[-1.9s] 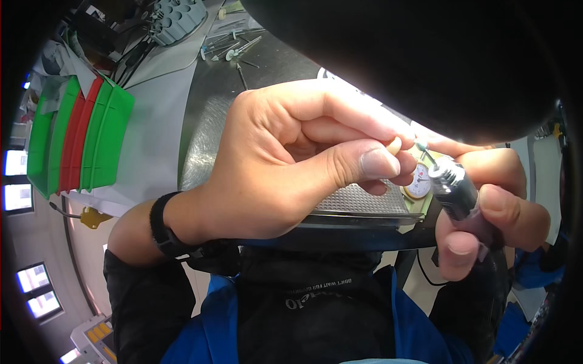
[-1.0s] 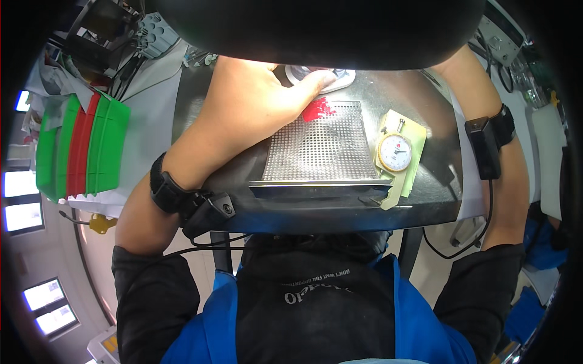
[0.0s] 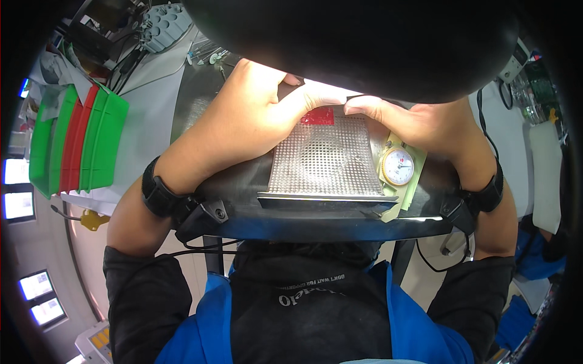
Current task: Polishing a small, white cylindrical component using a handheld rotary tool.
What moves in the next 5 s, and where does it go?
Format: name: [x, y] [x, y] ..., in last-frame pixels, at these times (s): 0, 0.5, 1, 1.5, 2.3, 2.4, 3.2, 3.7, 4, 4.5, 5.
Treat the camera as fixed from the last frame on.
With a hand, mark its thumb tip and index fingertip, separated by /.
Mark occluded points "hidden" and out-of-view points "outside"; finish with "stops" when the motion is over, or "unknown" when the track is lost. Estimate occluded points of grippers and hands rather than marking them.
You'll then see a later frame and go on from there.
small red articulating paper: [318, 116] [318, 116] [318, 116] [318, 116] [332, 96] [333, 88] [338, 80] [331, 82] [333, 86] [337, 85] [333, 89]
white dental model: [333, 91] [342, 92] [329, 85] [331, 87] [346, 91] [346, 91] [346, 91] [346, 92] [348, 93] [347, 95] [343, 96]
left hand: [328, 98]/[333, 85] [327, 98]/[334, 90] [321, 92]/[316, 72] [321, 96]/[318, 72] [312, 100]/[313, 88] [315, 91]/[318, 87] [322, 74]/[331, 86] [321, 81]/[313, 73] [329, 86]/[321, 74] [333, 85]/[330, 80] [330, 86]/[325, 82]
right hand: [365, 107]/[370, 80] [370, 105]/[381, 81] [360, 92]/[358, 78] [355, 91]/[355, 75] [399, 82]/[395, 68] [404, 82]/[400, 71] [390, 91]/[380, 73] [370, 91]/[363, 71] [368, 90]/[360, 71] [370, 94]/[365, 78] [368, 89]/[359, 79]

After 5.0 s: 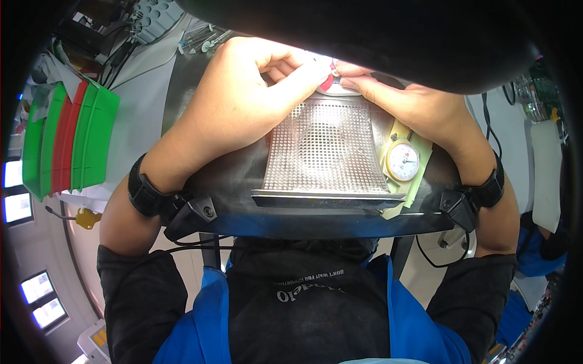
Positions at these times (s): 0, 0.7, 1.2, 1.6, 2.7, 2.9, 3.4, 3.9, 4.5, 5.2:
small ivory dental crown: [335, 73] [336, 74] hidden hidden hidden hidden hidden hidden hidden [364, 79]
white dental model: [339, 86] [325, 75] [321, 77] [321, 73] [320, 78] [319, 77] [318, 75] [319, 79] [325, 70] [323, 68]
left hand: [325, 75]/[320, 71] [323, 97]/[318, 67] [321, 92]/[312, 71] [333, 94]/[335, 57] [316, 85]/[328, 46] [324, 85]/[333, 47] [327, 98]/[331, 70] [326, 71]/[339, 27] [329, 82]/[324, 59] [334, 104]/[352, 75]
right hand: [365, 79]/[356, 69] [359, 78]/[350, 66] [347, 74]/[325, 52] [343, 76]/[330, 52] [352, 81]/[335, 55] [351, 86]/[333, 59] [352, 86]/[333, 59] [341, 84]/[330, 61] [379, 82]/[368, 67] [392, 66]/[387, 55]

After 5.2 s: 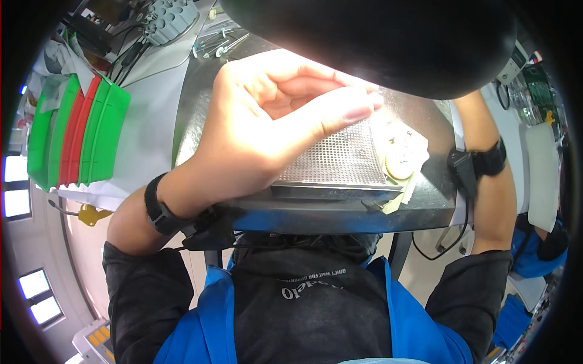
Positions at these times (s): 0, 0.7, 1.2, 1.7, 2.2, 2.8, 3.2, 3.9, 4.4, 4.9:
small ivory dental crown: [372, 91] [369, 128] [367, 123] [374, 127] [378, 127] [375, 124] [375, 125] [376, 128] [379, 130] [380, 131]
handheld rotary tool: hidden hidden [484, 92] [445, 173] [425, 171] [416, 163] [426, 168] [417, 175] stops
left hand: [346, 111]/[362, 87] [353, 147]/[368, 123] [350, 145]/[363, 123] [352, 146]/[362, 124] [349, 146]/[359, 125] [349, 142]/[361, 117] [349, 145]/[361, 119] [349, 144]/[363, 122] stops
right hand: [395, 76]/[391, 66] [470, 90]/[464, 69] [511, 91]/[506, 67] [446, 269]/[488, 157] [419, 239]/[459, 163] [417, 232]/[450, 151] [426, 242]/[461, 157] [413, 235]/[446, 172] [411, 239]/[444, 174] [417, 239]/[449, 165]

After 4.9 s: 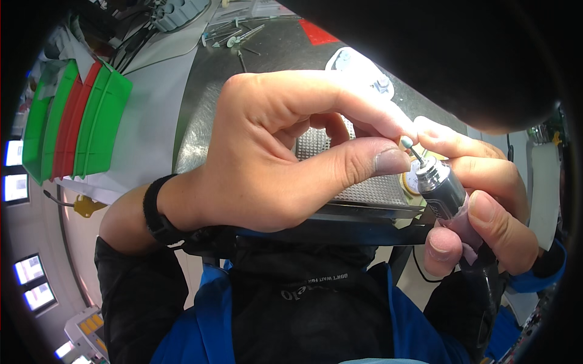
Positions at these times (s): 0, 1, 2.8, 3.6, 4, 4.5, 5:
small ivory dental crown: [403, 144] [404, 127] [404, 139] [407, 143] [405, 142] [403, 135] [409, 138]
handheld rotary tool: [448, 197] [454, 206] [458, 186] [460, 191] [457, 193] [460, 182] [463, 186]
left hand: [371, 157]/[389, 134] [382, 137]/[403, 113] [384, 157]/[400, 127] [386, 155]/[405, 121] [387, 155]/[405, 124] [392, 152]/[403, 120] [399, 152]/[408, 118]
right hand: [435, 264]/[481, 190] [441, 285]/[507, 210] [443, 268]/[492, 179] [447, 274]/[498, 189] [447, 270]/[491, 185] [452, 253]/[499, 179] [455, 262]/[502, 182]

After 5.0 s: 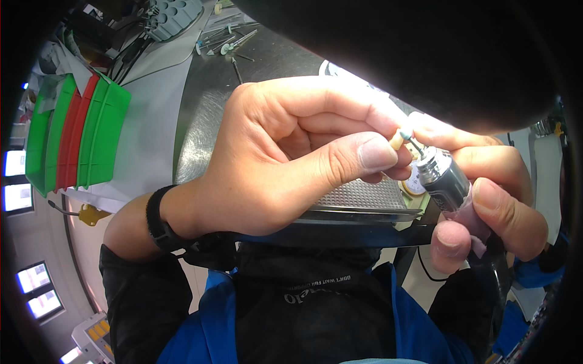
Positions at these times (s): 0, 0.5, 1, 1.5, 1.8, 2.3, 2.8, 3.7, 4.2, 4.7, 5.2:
small ivory dental crown: [397, 140] [374, 97] hidden hidden hidden [360, 114] [372, 114] [397, 94] [360, 92] [354, 89] [351, 90]
white dental model: [344, 72] [344, 72] [344, 72] [355, 101] [355, 103] [347, 89] [355, 89] [353, 87] [347, 88] [344, 88] [340, 84]
left hand: [382, 157]/[392, 121] [352, 112]/[370, 89] [337, 81]/[343, 64] [315, 102]/[318, 58] [325, 101]/[330, 59] [323, 68]/[320, 44] [322, 87]/[330, 68] [325, 89]/[323, 78] [323, 90]/[325, 76] [322, 88]/[324, 72] [327, 100]/[329, 78]
right hand: [445, 269]/[494, 182] [456, 61]/[454, 34] [492, 188]/[498, 167] [405, 83]/[400, 65] [404, 97]/[399, 80] [387, 112]/[375, 93] [407, 118]/[392, 110] [408, 104]/[404, 97] [385, 97]/[382, 87] [370, 103]/[366, 98] [365, 110]/[359, 95]

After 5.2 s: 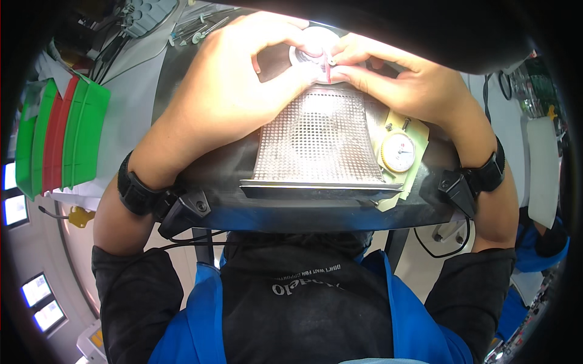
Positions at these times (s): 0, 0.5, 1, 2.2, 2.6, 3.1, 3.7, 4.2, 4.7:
small ivory dental crown: [332, 62] [360, 75] [364, 80] [368, 84] [359, 70] [340, 72] [343, 72] hidden hidden
small red articulating paper: [328, 70] [338, 76] [349, 83] [354, 78] [348, 80] [340, 82] [340, 88] hidden hidden
white dental model: [320, 56] [353, 86] [358, 92] [361, 95] [351, 82] [333, 69] [335, 73] [338, 68] [357, 76]
left hand: [306, 73]/[308, 50] [323, 98]/[330, 60] [328, 107]/[343, 71] [335, 108]/[353, 75] [326, 96]/[336, 52] [341, 97]/[337, 54] [333, 97]/[335, 59] [345, 83]/[354, 55] [338, 79]/[352, 51]
right hand: [348, 82]/[341, 67] [366, 105]/[365, 56] [365, 115]/[358, 67] [370, 116]/[375, 74] [361, 106]/[362, 58] [359, 85]/[348, 65] [361, 80]/[352, 62] [384, 70]/[366, 62] [393, 76]/[388, 56]

